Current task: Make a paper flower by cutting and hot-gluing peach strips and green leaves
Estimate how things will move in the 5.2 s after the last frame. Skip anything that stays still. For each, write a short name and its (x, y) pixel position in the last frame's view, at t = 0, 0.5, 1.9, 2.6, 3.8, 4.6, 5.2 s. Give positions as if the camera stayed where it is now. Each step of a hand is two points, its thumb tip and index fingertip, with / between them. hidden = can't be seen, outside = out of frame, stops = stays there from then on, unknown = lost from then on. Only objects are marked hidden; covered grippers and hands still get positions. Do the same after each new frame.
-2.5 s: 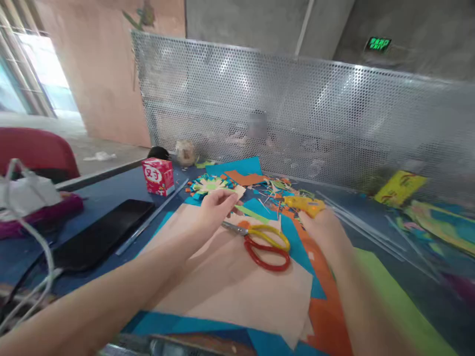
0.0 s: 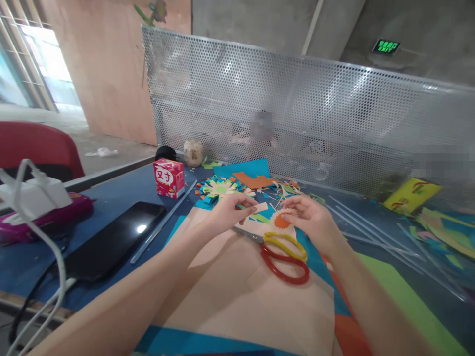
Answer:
peach paper strip: (260, 208) (265, 217) (261, 222) (266, 220) (270, 242) (264, 230) (264, 195)
serrated peach paper disc with orange center: (282, 221) (281, 226) (278, 237) (281, 229) (277, 211) (276, 219) (267, 229)
left hand: (260, 209)/(258, 214) (263, 216)/(266, 221) (256, 223)/(263, 226) (264, 220)/(266, 209) (266, 219)/(270, 224) (269, 219)/(267, 216) (265, 216)/(261, 220)
right hand: (282, 215)/(283, 206) (280, 218)/(280, 213) (274, 229)/(274, 221) (281, 224)/(275, 217) (282, 220)/(282, 217) (278, 218)/(279, 218) (271, 219)/(270, 221)

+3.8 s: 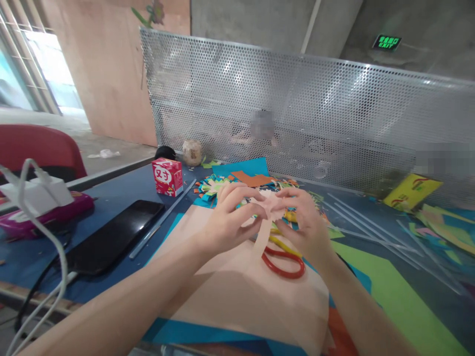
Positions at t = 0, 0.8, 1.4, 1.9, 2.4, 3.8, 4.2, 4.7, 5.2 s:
peach paper strip: (263, 236) (258, 225) (259, 191) (257, 189) (251, 184) (249, 183) (255, 190) (255, 198) (253, 202)
serrated peach paper disc with orange center: (270, 206) (269, 214) (262, 225) (263, 223) (259, 215) (254, 212) (258, 213) (264, 210) (261, 212)
left hand: (259, 213)/(263, 219) (263, 214)/(262, 211) (260, 212)/(257, 216) (260, 210)/(256, 213) (255, 203)/(251, 208) (251, 202)/(246, 206) (256, 204)/(253, 207) (260, 201)/(257, 211) (253, 192)/(260, 205)
right hand: (276, 215)/(276, 211) (272, 214)/(273, 213) (266, 215)/(266, 217) (267, 213)/(268, 216) (276, 205)/(273, 213) (281, 202)/(284, 205) (268, 215)/(269, 214) (277, 208)/(268, 206) (271, 214)/(266, 212)

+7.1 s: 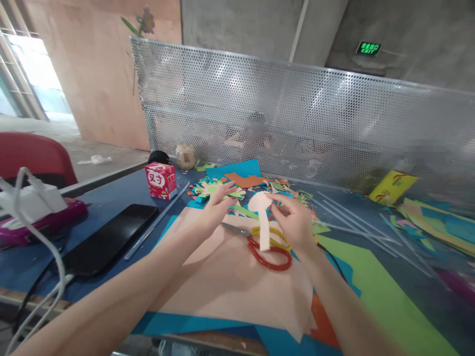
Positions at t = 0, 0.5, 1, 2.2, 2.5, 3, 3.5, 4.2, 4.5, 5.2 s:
yellow hot glue gun: (311, 236) (311, 236) (297, 220) (303, 187) (316, 184) (350, 182) (347, 183) (290, 202) (279, 210) (274, 211)
peach paper strip: (264, 230) (263, 225) (254, 213) (267, 224) (292, 226) (279, 217) (294, 197) (255, 236) stops
serrated peach paper disc with orange center: (260, 203) (244, 200) (234, 194) (268, 210) (296, 211) (285, 202) (295, 179) (238, 210) stops
left hand: (238, 199)/(237, 182) (245, 203)/(236, 202) (237, 196)/(229, 200) (267, 209)/(265, 207) (299, 208)/(289, 212) (288, 202)/(285, 200) (298, 180)/(292, 179) (240, 206)/(234, 210) stops
right hand: (273, 205)/(266, 196) (286, 202)/(284, 197) (287, 224)/(297, 228) (298, 199)/(301, 204) (308, 196)/(309, 200) (336, 194)/(336, 196) (334, 194)/(334, 196) (284, 213)/(277, 212) (273, 220)/(274, 217) (270, 222)/(274, 224)

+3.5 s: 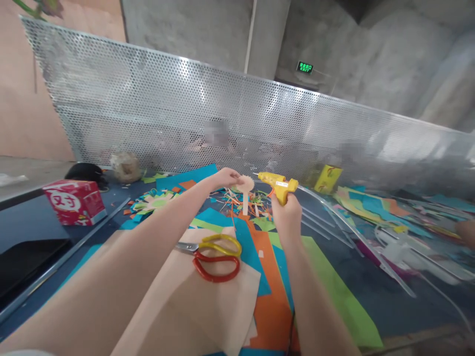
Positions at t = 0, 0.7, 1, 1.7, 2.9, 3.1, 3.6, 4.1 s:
yellow hot glue gun: (279, 184) (222, 211) (217, 220) (215, 222) (218, 220) (219, 219) (218, 222) (221, 220)
peach paper strip: (246, 202) (197, 253) (201, 251) (198, 251) stops
serrated peach paper disc with orange center: (245, 184) (177, 226) (181, 227) (178, 224) stops
left hand: (247, 184)/(243, 183) (179, 222)/(174, 227) (181, 222)/(180, 227) (178, 222)/(176, 228) stops
right hand: (274, 194)/(276, 196) (224, 223)/(220, 222) (216, 232)/(219, 227) (213, 234)/(222, 234) (216, 231)/(225, 232) (216, 231)/(226, 232) (215, 234)/(223, 232) (215, 232)/(227, 231)

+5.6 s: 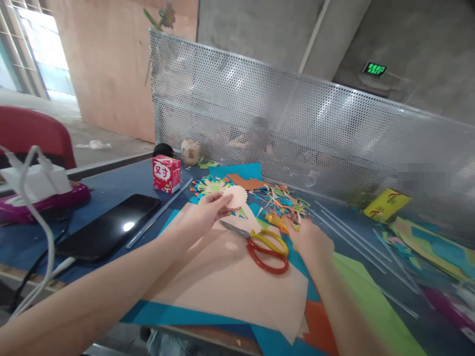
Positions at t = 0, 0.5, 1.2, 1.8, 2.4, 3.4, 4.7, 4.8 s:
yellow hot glue gun: (282, 223) (269, 220) stops
peach paper strip: (251, 218) (257, 232) (256, 230) (257, 229) (255, 223) (260, 211) (257, 231) (256, 230)
serrated peach paper disc with orange center: (236, 197) (245, 208) (252, 215) (252, 216) (248, 212) (259, 224) (266, 230) (267, 230)
left hand: (234, 196)/(230, 199) (243, 205)/(240, 207) (252, 214)/(245, 217) (255, 216)/(249, 216) (250, 214)/(243, 216) (256, 225)/(255, 203) (251, 232)/(261, 226) (251, 233)/(261, 227)
right hand: (287, 219)/(294, 228) (268, 236)/(259, 236) (261, 234)/(265, 239) (260, 233)/(264, 239) (272, 224)/(270, 225) (270, 224)/(270, 224) (277, 235)/(273, 233) (276, 235)/(272, 232)

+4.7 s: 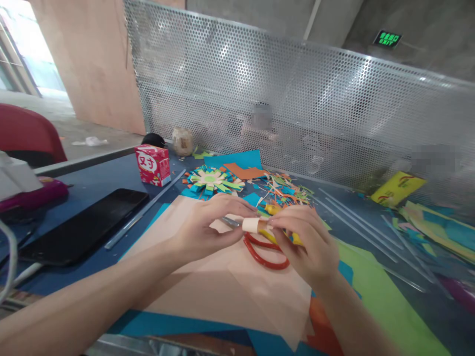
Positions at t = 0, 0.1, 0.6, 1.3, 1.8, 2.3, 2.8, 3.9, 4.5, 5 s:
peach paper strip: (250, 225) (250, 225) (249, 226) (253, 206) (249, 207) (248, 206) (248, 208) (249, 207) (258, 232) (258, 237)
serrated peach paper disc with orange center: (262, 224) (262, 224) (262, 226) (252, 228) (245, 229) (243, 228) (248, 232) (250, 230) (262, 213) (261, 213)
left hand: (244, 227)/(255, 219) (244, 228)/(255, 221) (241, 227)/(254, 225) (248, 215)/(244, 213) (250, 204)/(252, 208) (252, 203)/(247, 217) (255, 215)/(249, 217) (255, 214)/(246, 218) (242, 223)/(251, 230) (243, 230)/(254, 234)
right hand: (275, 229)/(269, 227) (274, 229)/(269, 226) (272, 231)/(268, 230) (260, 229)/(263, 233) (257, 227)/(257, 231) (256, 222)/(254, 228) (259, 219)/(256, 227) (256, 222)/(263, 231) (275, 226)/(270, 226) (277, 228)/(270, 214)

